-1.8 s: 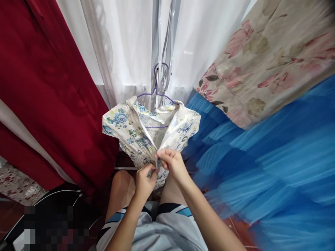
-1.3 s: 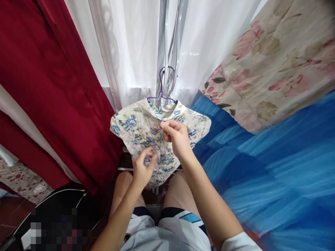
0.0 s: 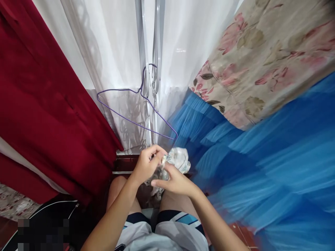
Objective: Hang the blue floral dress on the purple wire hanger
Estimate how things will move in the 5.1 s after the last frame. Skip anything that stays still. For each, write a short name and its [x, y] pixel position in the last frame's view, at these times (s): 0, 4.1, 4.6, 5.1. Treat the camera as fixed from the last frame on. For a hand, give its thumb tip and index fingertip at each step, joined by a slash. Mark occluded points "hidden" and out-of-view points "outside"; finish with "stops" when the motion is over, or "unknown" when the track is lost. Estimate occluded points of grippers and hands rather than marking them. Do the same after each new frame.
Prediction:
blue floral dress: [170, 167] [141, 152] [162, 149] [151, 145]
left hand: [161, 150]/[164, 154] [123, 175]/[124, 171] [158, 182]/[159, 182] [155, 185]/[157, 193]
right hand: [156, 181]/[154, 169] [146, 172]/[148, 179] [163, 183]/[169, 191] [165, 111]/[166, 119]

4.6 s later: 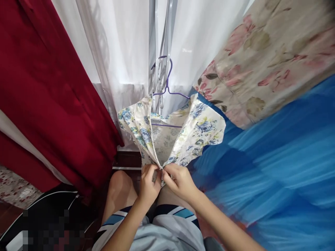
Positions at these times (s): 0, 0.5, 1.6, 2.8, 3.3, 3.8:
blue floral dress: [165, 143] [156, 137] [163, 130] [162, 175] [187, 173] [205, 141]
left hand: [159, 173]/[161, 174] [157, 176]/[159, 183] [108, 91]/[111, 97] [163, 149]/[162, 153] [157, 205]/[163, 190] [166, 177]/[174, 184]
right hand: [165, 173]/[170, 181] [172, 105]/[172, 112] [172, 132]/[168, 134] [163, 166]/[162, 172] [199, 134]/[194, 144] [226, 94]/[219, 103]

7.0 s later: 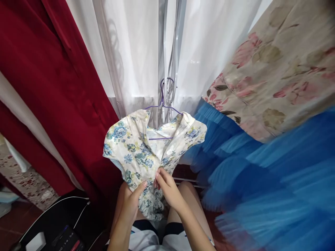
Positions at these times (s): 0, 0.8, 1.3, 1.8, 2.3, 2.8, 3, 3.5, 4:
blue floral dress: [147, 157] [157, 152] [161, 154] [160, 145] [162, 168] [173, 191] [186, 198] [171, 160] [169, 164]
left hand: [146, 184]/[139, 170] [159, 182]/[159, 185] [154, 155]/[156, 151] [126, 100]/[128, 104] [142, 141]/[141, 145] [184, 171]/[187, 170] [186, 193]/[188, 191] [156, 165]/[153, 167] [142, 164]/[133, 169]
right hand: [156, 173]/[155, 180] [159, 145]/[158, 153] [167, 127]/[165, 135] [166, 140]/[170, 148] [177, 163]/[181, 171] [174, 184]/[179, 185] [198, 190]/[200, 188] [183, 117]/[185, 122] [185, 117]/[184, 122]

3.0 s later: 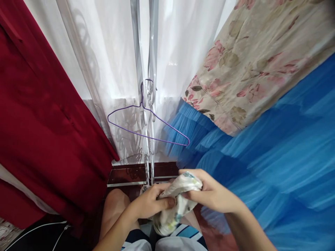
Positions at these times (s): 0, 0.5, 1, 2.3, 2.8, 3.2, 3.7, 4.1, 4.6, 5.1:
blue floral dress: [174, 202] [156, 165] [155, 169] [148, 160] [69, 236] [148, 161] [146, 168] [146, 161] [146, 164] [160, 150]
purple wire hanger: [145, 120] [145, 120] [145, 120] [112, 117] [91, 168] [168, 116] [154, 123] [157, 123] stops
left hand: [173, 196]/[175, 193] [141, 172]/[138, 175] [127, 172]/[117, 179] [114, 115]/[109, 121] [139, 128]/[143, 136] unknown
right hand: [184, 192]/[186, 190] [165, 119]/[167, 123] [167, 119]/[166, 124] unknown

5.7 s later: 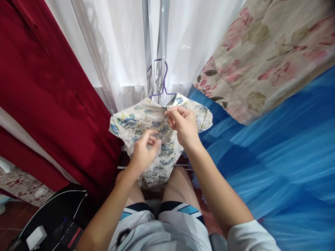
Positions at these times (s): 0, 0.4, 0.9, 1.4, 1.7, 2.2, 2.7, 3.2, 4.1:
blue floral dress: [160, 136] [161, 136] [169, 138] [177, 134] [176, 142] [181, 163] [160, 152] [155, 142] [146, 147]
left hand: [159, 144]/[159, 136] [153, 99]/[153, 103] [131, 127]/[132, 132] [180, 143]/[183, 143] [174, 136]/[181, 142] [171, 153]/[174, 155] [119, 131]/[123, 130] [124, 116]/[125, 119] [111, 111]/[114, 114]
right hand: [169, 111]/[168, 115] [164, 117]/[168, 123] [180, 139]/[179, 143] [173, 156]/[170, 156] [164, 159]/[162, 156] [197, 154]/[190, 162] [182, 146]/[176, 130] [179, 124]/[176, 122] [175, 132]/[177, 138]

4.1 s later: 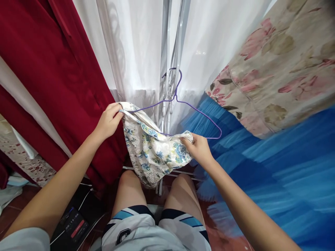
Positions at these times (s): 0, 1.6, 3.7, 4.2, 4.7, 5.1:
blue floral dress: [153, 150] [167, 148] [147, 150] [148, 150] [157, 144] [157, 142]
left hand: [125, 113]/[127, 116] [133, 112]/[134, 108] [143, 174]/[139, 165] [141, 172]/[139, 163] [159, 177]/[159, 170] [161, 173]/[162, 177]
right hand: [183, 139]/[184, 145] [225, 125]/[203, 128] [160, 162]/[160, 168] [157, 166]/[157, 171] [162, 171]/[165, 180] [166, 150]/[167, 157]

